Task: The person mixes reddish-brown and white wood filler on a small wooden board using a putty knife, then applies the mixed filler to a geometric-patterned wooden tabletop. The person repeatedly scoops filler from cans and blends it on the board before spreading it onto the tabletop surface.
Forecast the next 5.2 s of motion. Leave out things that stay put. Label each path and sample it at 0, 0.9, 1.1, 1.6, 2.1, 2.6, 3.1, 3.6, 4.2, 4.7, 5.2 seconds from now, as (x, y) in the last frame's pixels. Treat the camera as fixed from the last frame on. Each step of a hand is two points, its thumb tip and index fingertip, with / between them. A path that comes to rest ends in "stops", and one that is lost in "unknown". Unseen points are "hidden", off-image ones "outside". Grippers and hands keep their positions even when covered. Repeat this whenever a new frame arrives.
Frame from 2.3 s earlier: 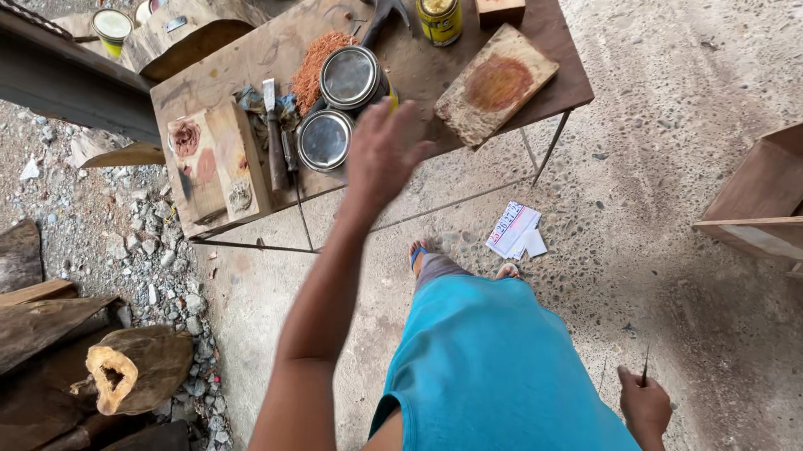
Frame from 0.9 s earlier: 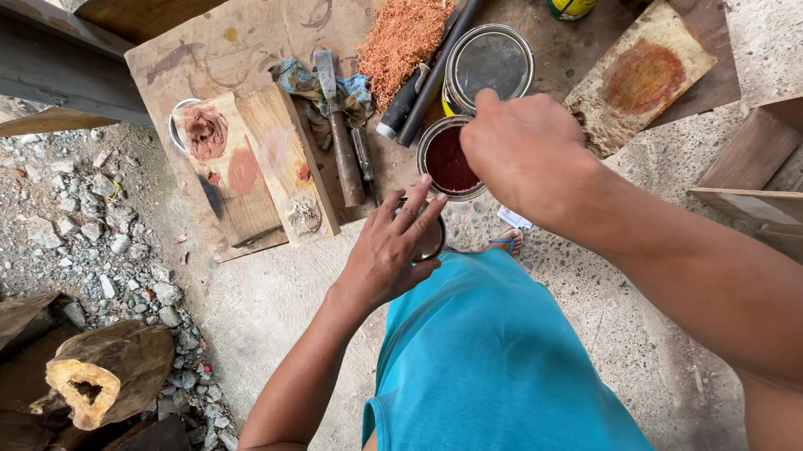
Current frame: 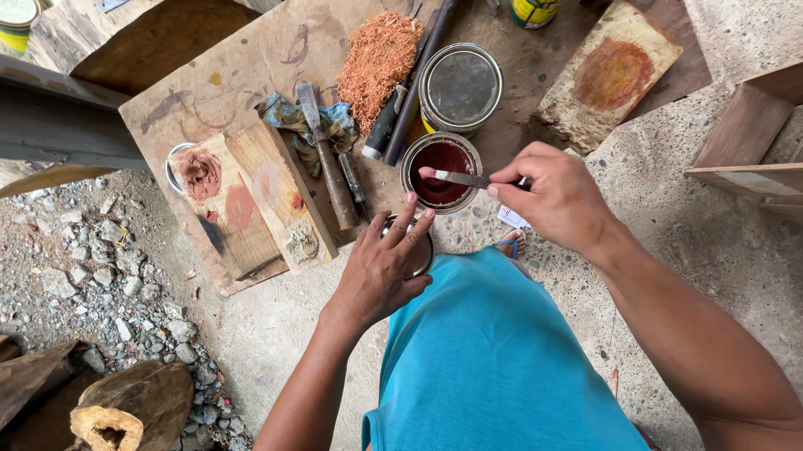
narrow metal putty knife: (474, 182) (680, 89) (626, 98) (618, 82) (643, 66) (565, 117) (496, 162) (508, 163) (700, 77) (633, 81) (601, 71)
round metal lid of the blue can: (404, 248) (415, 235) (410, 236) (416, 235) (431, 233) (442, 228) (447, 227) (442, 228) (436, 226) (421, 243) (429, 211)
left hand: (430, 285)/(433, 211) (435, 271)/(438, 192) (431, 273)/(433, 192) (436, 272)/(438, 193) (449, 267)/(444, 192) (464, 268)/(466, 194) (468, 265)/(474, 193) (464, 268)/(466, 194) (456, 263)/(456, 190) (452, 265)/(413, 200) (467, 220)/(395, 165)
right hand: (494, 192)/(495, 181) (691, 108)/(698, 104) (637, 114)/(643, 112) (635, 111)/(622, 88) (664, 91)/(657, 71) (500, 166)/(499, 153) (508, 161)/(505, 158) (530, 171)/(532, 162) (762, 106)/(757, 102) (647, 95)/(653, 93) (619, 88)/(603, 84)

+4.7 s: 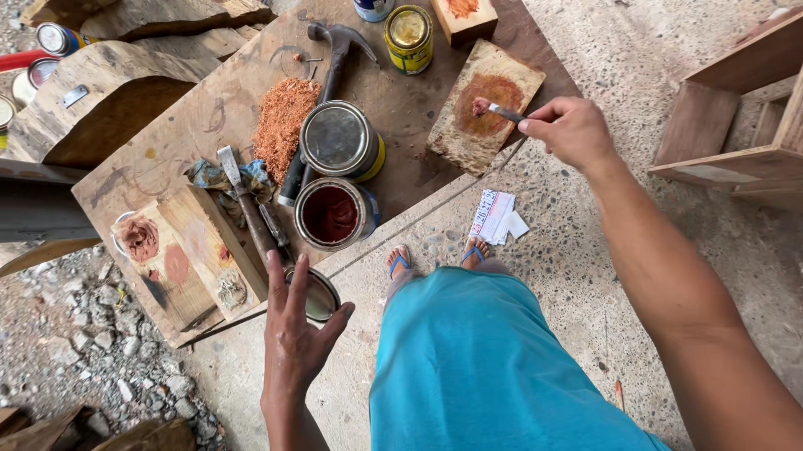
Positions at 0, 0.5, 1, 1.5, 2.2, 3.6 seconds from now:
narrow metal putty knife: (512, 115) (486, 109) (486, 101) (482, 100) (505, 101) (628, 331)
round metal lid of the blue can: (312, 296) (304, 267) (304, 204) (306, 206) (298, 201) hidden
left hand: (352, 312)/(303, 256) (353, 269)/(272, 229) (346, 206)/(285, 165) (351, 213)/(292, 177) (348, 210)/(286, 173) unknown
right hand: (526, 126)/(534, 123) (503, 123)/(495, 119) (508, 115)/(488, 107) (514, 117)/(483, 106) (502, 106)/(492, 94) (629, 341)/(628, 328)

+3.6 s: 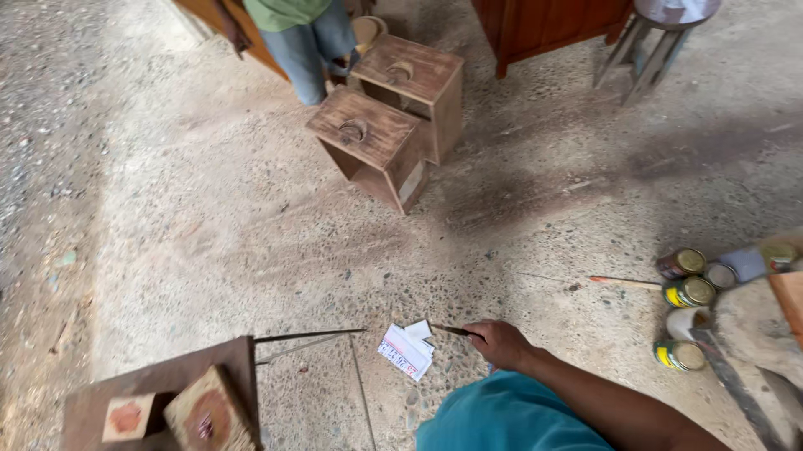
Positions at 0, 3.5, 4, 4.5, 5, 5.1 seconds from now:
narrow metal putty knife: (459, 331) (389, 255) (280, 293) (262, 372) outside outside
right hand: (464, 336)/(459, 327) (392, 253)/(385, 256) (292, 289)/(283, 291) (272, 375)/(264, 370) outside outside

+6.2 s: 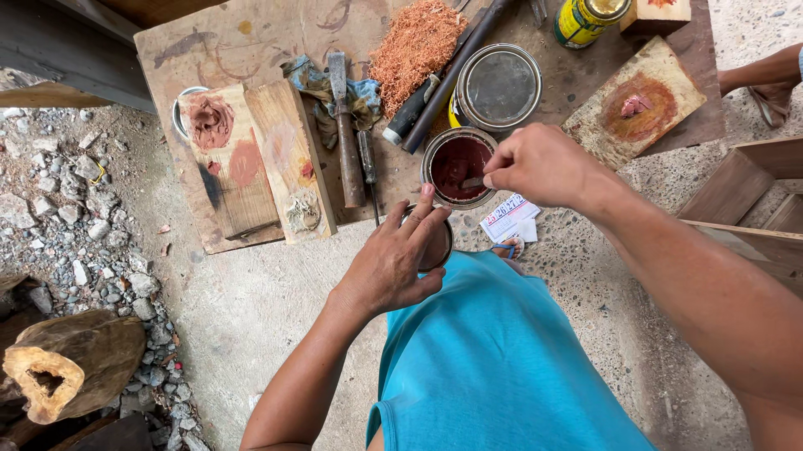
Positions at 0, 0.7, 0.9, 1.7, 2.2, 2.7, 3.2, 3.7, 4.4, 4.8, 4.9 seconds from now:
narrow metal putty knife: (479, 180) (610, 144) (726, 125) (635, 117) (644, 117) (650, 128) (651, 113) (667, 118) (700, 119) (487, 163) hidden
round metal lid of the blue can: (424, 239) (427, 242) (431, 244) (420, 247) (423, 245) (586, 203) (563, 188) (563, 186) (610, 223) (418, 249) (427, 249)
left hand: (438, 277)/(444, 207) (437, 274)/(442, 204) (438, 275)/(441, 206) (427, 274)/(426, 202) (428, 274)/(428, 202) (564, 241)/(589, 176) (554, 224)/(569, 167) (557, 223)/(570, 162) (579, 265)/(606, 192) (437, 283)/(436, 214) (442, 288)/(446, 221)
right hand: (491, 183)/(494, 173) (657, 167)/(647, 157) (765, 160)/(759, 149) (653, 150)/(634, 120) (658, 140)/(635, 116) (656, 135)/(657, 121) (662, 131)/(639, 120) (668, 141)/(657, 115) (692, 132)/(689, 113) (530, 179)/(521, 165) (498, 181)/(494, 170)

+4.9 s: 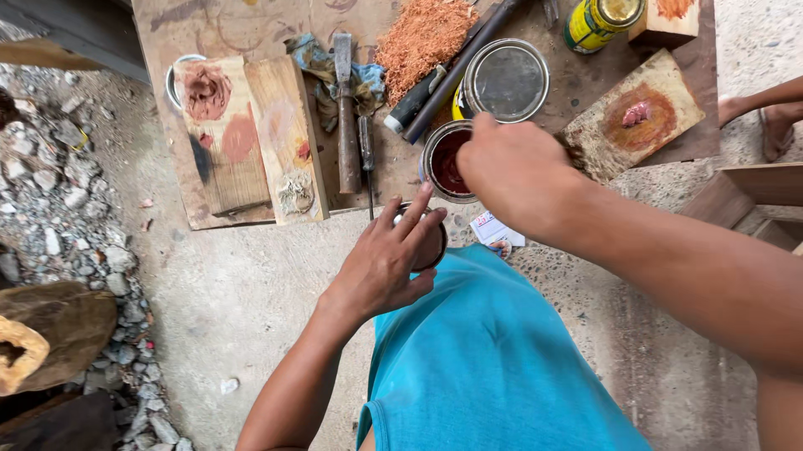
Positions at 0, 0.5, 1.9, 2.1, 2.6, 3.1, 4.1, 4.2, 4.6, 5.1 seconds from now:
narrow metal putty knife: hidden hidden (641, 127) (649, 123) (673, 148) (697, 174) (651, 124) (649, 127) (656, 128) (545, 105)
round metal lid of the blue can: (418, 237) (423, 236) (469, 163) (469, 163) (436, 164) stops
round metal lid of the yellow can: (508, 80) (508, 80) (508, 80) (508, 80) (508, 80) (508, 80) (529, 98) (530, 98) (537, 70) (507, 205)
left hand: (429, 278)/(438, 212) (434, 277)/(446, 212) (470, 205)/(481, 135) (479, 203)/(483, 132) (457, 187)/(451, 110) unknown
right hand: (492, 176)/(490, 166) (495, 163)/(493, 158) (655, 159)/(637, 130) (657, 150)/(642, 136) (646, 148)/(638, 121) (687, 183)/(695, 158) (661, 149)/(645, 127) (659, 152)/(638, 132) (674, 157)/(658, 129) (573, 121)/(570, 107)

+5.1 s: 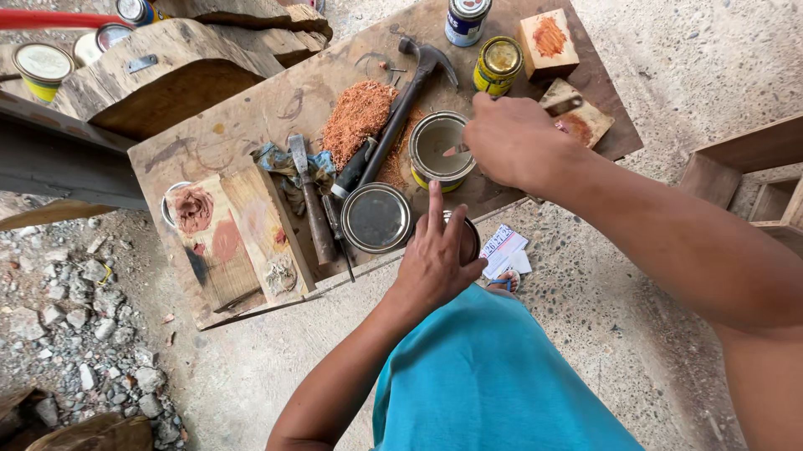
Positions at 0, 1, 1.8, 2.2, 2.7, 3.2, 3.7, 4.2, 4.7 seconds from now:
narrow metal putty knife: (459, 149) (468, 161) (463, 152) (477, 145) (492, 129) (605, 151) (569, 167) (596, 152) (547, 153)
round metal lid of the yellow can: (452, 238) (453, 236) (383, 199) (383, 199) (384, 198) (390, 200) (396, 201) (389, 199) (462, 242)
left hand: (484, 269)/(463, 208) (483, 273)/(465, 210) (414, 215)/(352, 173) (417, 215)/(356, 172) (417, 216)/(357, 172) (411, 218)/(353, 176) (409, 221)/(350, 177) (414, 219)/(354, 177) (503, 267)/(478, 206)
right hand: (484, 156)/(480, 146) (480, 176)/(480, 163) (479, 176)/(468, 152) (491, 157)/(478, 135) (511, 142)/(499, 127) (603, 164)/(608, 139) (573, 184)/(565, 169) (602, 175)/(589, 158) (453, 150)/(451, 137)

